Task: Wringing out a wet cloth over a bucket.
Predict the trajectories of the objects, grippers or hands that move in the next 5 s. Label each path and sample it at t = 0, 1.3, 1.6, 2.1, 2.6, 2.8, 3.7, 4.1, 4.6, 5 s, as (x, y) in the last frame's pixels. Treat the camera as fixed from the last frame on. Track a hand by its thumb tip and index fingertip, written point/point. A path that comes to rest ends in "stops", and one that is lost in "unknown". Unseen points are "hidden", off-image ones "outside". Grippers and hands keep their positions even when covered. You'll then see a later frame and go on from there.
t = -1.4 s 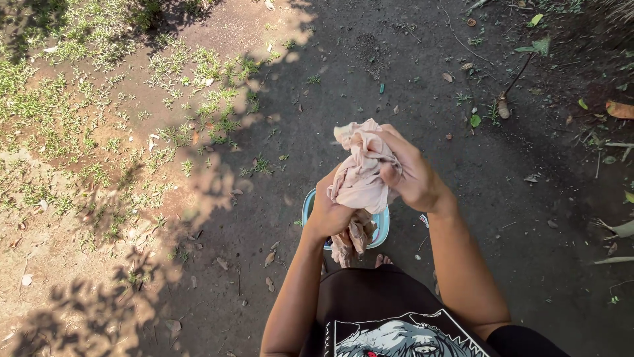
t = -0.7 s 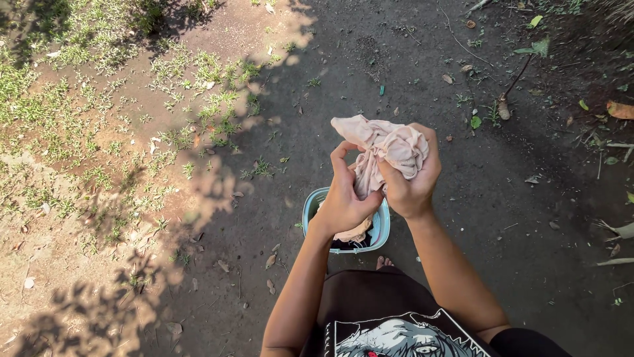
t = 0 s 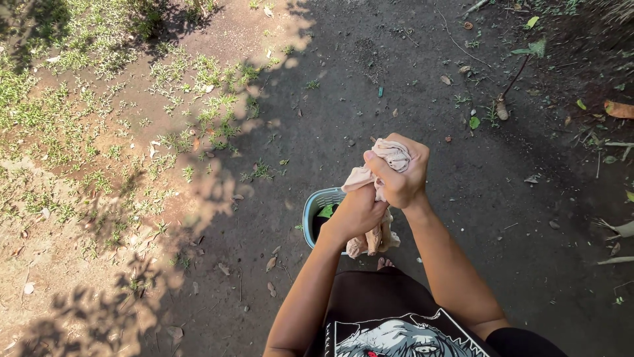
pale pink wet cloth: (378, 180) (373, 180) (373, 183) (382, 178) (364, 178) (354, 180) (338, 182) (341, 187) stops
left hand: (386, 193)/(388, 186) (386, 193)/(387, 190) (383, 193)/(384, 196) (397, 211)/(391, 207) (384, 185)/(389, 180) (359, 160)/(371, 165) (349, 148)/(359, 154) (352, 147)/(358, 172) (355, 152)/(362, 175) (365, 158)/(367, 174)
right hand: (366, 153)/(380, 168) (362, 152)/(373, 162) (365, 157)/(372, 167) (379, 137)/(390, 144) (385, 139)/(386, 114) (390, 168)/(372, 132) (353, 203)/(354, 192) (358, 200)/(362, 194) stops

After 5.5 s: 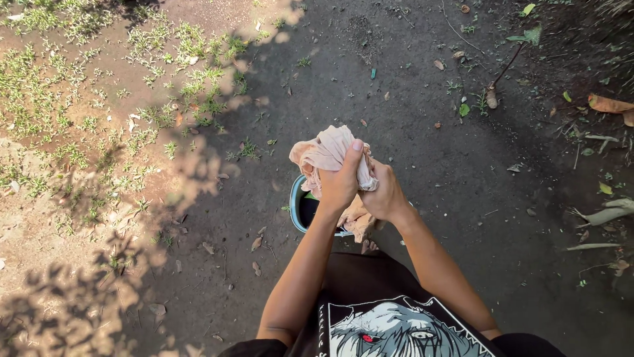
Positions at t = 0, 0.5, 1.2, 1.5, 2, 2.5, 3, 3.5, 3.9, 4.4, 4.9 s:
pale pink wet cloth: (338, 173) (336, 177) (339, 179) (337, 181) (342, 180) (331, 171) (326, 170) (337, 169) (328, 162) (328, 170) (327, 169)
left hand: (359, 141)/(362, 157) (360, 142)/(358, 162) (358, 145)/(365, 155) (343, 143)/(354, 164) (382, 164)/(363, 131) (368, 154)/(378, 147) (368, 161)/(352, 119) (356, 143)/(371, 144) (338, 128)/(356, 134) (338, 131)/(349, 151) (341, 131)/(354, 148)
right hand: (364, 185)/(366, 182) (361, 188)/(360, 180) (367, 186)/(366, 178) (371, 194)/(365, 184) (350, 170)/(353, 153) (347, 178)/(345, 170) (344, 157)/(341, 156) (339, 193)/(342, 179) (334, 191)/(352, 181) (345, 193)/(351, 199) (346, 191)/(352, 198)

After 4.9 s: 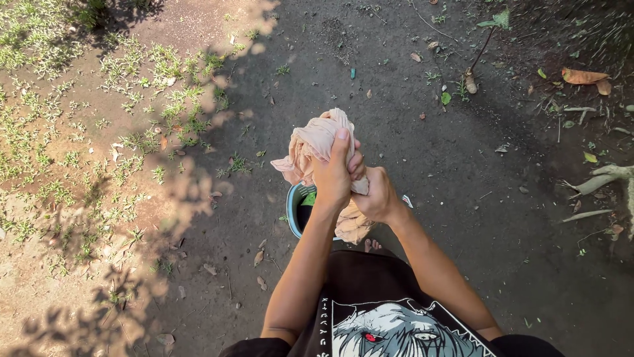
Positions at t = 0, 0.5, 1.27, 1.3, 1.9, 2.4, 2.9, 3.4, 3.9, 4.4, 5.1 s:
pale pink wet cloth: (333, 169) (337, 168) (339, 165) (338, 165) (345, 176) (333, 178) (339, 180) (335, 176) (345, 173) (340, 179) (341, 177)
left hand: (344, 129)/(357, 145) (351, 129)/(359, 143) (372, 151)/(369, 132) (373, 154)/(368, 132) (366, 144)/(378, 149) (338, 131)/(353, 141) (339, 138)/(347, 155) (341, 131)/(354, 150) (353, 133)/(368, 141) (347, 132)/(358, 154) (347, 134)/(362, 150)
right hand: (353, 188)/(360, 194) (353, 190)/(358, 188) (351, 186)/(356, 190) (350, 186)/(355, 190) (345, 185)/(347, 167) (338, 191)/(347, 189) (345, 186)/(356, 192) (347, 183)/(355, 191) (352, 185)/(361, 191) stops

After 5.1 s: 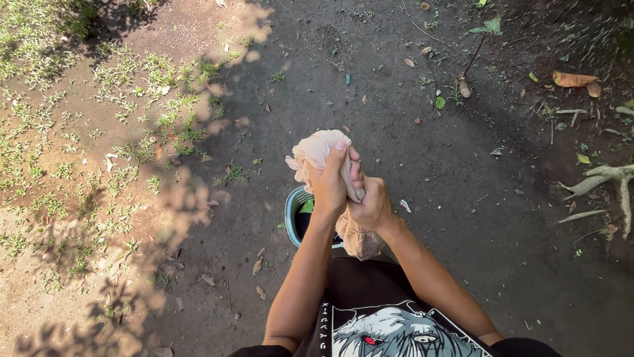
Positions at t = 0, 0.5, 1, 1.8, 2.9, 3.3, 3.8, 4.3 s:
left hand: (344, 143)/(359, 158) (336, 141)/(348, 164) (379, 183)/(377, 155) (341, 143)/(354, 142) (345, 143)/(357, 163) (350, 146)/(362, 155) (337, 143)/(349, 162) (341, 143)/(351, 153)
right hand: (350, 195)/(359, 199) (351, 193)/(359, 199) (355, 179)/(367, 186) (345, 200)/(356, 190) (356, 195)/(359, 199) (347, 188)/(351, 187) (349, 191)/(353, 195) (349, 189)/(354, 196)

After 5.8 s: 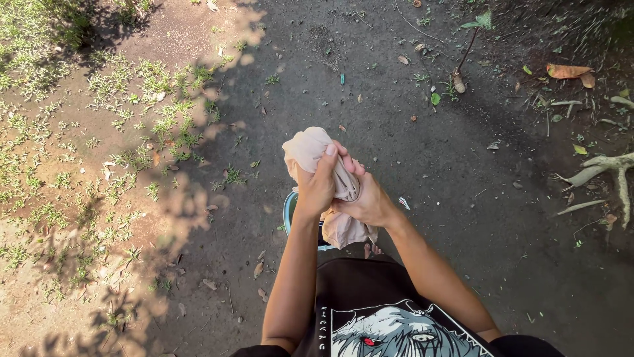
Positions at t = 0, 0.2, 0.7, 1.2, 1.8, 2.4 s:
left hand: (335, 146)/(349, 154) (327, 144)/(340, 148) (328, 146)/(331, 137) (331, 150)/(335, 172) (337, 144)/(347, 149) (348, 148)/(353, 147)
right hand: (332, 207)/(334, 182) (333, 203)/(336, 185) (330, 208)/(339, 192) (336, 203)/(344, 197) (338, 199)/(343, 192) (341, 197)/(342, 188)

